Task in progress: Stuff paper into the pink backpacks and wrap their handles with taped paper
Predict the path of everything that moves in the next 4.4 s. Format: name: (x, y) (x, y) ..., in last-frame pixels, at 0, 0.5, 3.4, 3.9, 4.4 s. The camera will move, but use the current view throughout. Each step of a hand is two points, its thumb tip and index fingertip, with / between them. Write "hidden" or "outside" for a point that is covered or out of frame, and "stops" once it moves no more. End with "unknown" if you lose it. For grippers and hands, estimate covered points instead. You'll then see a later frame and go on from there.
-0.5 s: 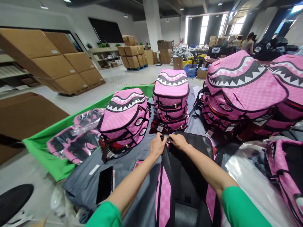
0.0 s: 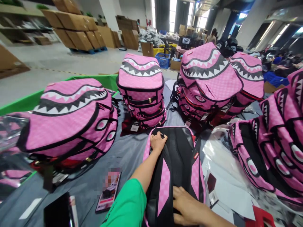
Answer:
pink backpack with black back panel: (175, 177) (175, 176) (165, 150) (173, 179) (172, 177)
left hand: (165, 135)/(162, 135) (164, 129)/(160, 130) (148, 148)/(144, 154) (162, 144)/(162, 146) (164, 137)/(162, 137)

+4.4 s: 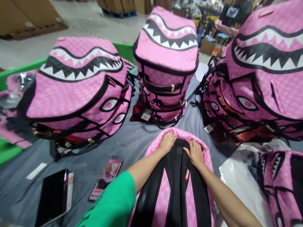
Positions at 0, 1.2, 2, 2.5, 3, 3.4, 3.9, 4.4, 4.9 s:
pink backpack with black back panel: (174, 186) (174, 186) (175, 172) (180, 177) (181, 178) (179, 186) (171, 188) (174, 192) (178, 184)
left hand: (177, 136)/(174, 135) (186, 157)/(188, 145) (170, 214)/(169, 212) (177, 187)/(177, 167) (160, 190)/(161, 172) (104, 187)/(109, 170) (177, 189)/(181, 173) (174, 187)/(177, 171) (185, 149)/(186, 137)
right hand: (183, 142)/(186, 139) (195, 145)/(195, 140) (180, 178)/(176, 166) outside/(159, 226) (169, 221)/(161, 214) (185, 199)/(181, 190) (178, 201)/(180, 186) (186, 176)/(184, 164) (184, 165)/(182, 156)

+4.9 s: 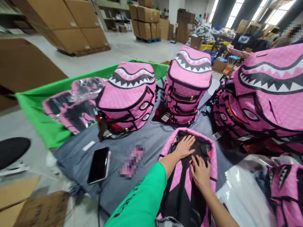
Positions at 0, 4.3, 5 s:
pink backpack with black back panel: (188, 177) outside (177, 195)
left hand: (196, 148)/(197, 139) (186, 216)/(184, 202) (159, 168)/(159, 168)

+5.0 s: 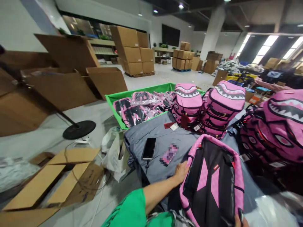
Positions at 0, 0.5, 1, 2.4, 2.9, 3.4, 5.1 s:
pink backpack with black back panel: (212, 183) (164, 126) (153, 126) (152, 124) stops
pink shark-mouth backpack: (188, 98) (188, 98) (188, 98) (186, 99) (193, 96) outside outside
left hand: (190, 165)/(189, 167) (151, 133)/(151, 137) (150, 137)/(150, 138) (193, 114)/(191, 113) (209, 69)/(200, 76) outside/(291, 173) unknown

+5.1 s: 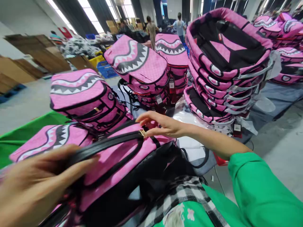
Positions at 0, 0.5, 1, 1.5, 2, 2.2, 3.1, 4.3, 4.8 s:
pink shark-mouth backpack: (128, 173) (128, 149) (126, 152) (126, 152) (126, 152) (126, 152) (135, 152) (147, 172) (144, 170)
white tissue paper sheet: hidden (191, 144) (188, 147) (179, 159) (146, 158) (114, 146) (103, 142) (146, 175) (153, 170)
right hand: (144, 133)/(138, 121) (192, 148)/(192, 147) (188, 142)/(192, 147) (183, 167)/(177, 159) (161, 135)/(165, 137) (115, 109)/(129, 109) (96, 129)/(104, 122) (158, 153)/(132, 143) (157, 146)/(151, 146)

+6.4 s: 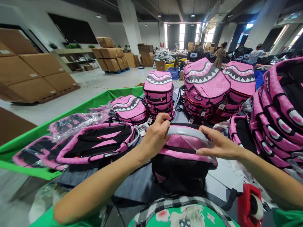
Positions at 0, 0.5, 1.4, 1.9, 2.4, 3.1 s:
pink shark-mouth backpack: (184, 158) (181, 161) (183, 178) (183, 170) (185, 170) (191, 175)
white tissue paper sheet: (187, 134) (185, 139) (185, 169) (182, 176) (185, 171) (189, 167)
left hand: (167, 133)/(169, 133) (164, 134)/(170, 136) (160, 164)/(166, 163) (169, 175)/(161, 172) (174, 162)/(174, 161) (176, 158)/(169, 162)
right hand: (194, 146)/(202, 142) (202, 150)/(204, 147) (199, 169)/(194, 149) (196, 164)/(199, 169) (201, 166)/(204, 165) (201, 162)/(195, 161)

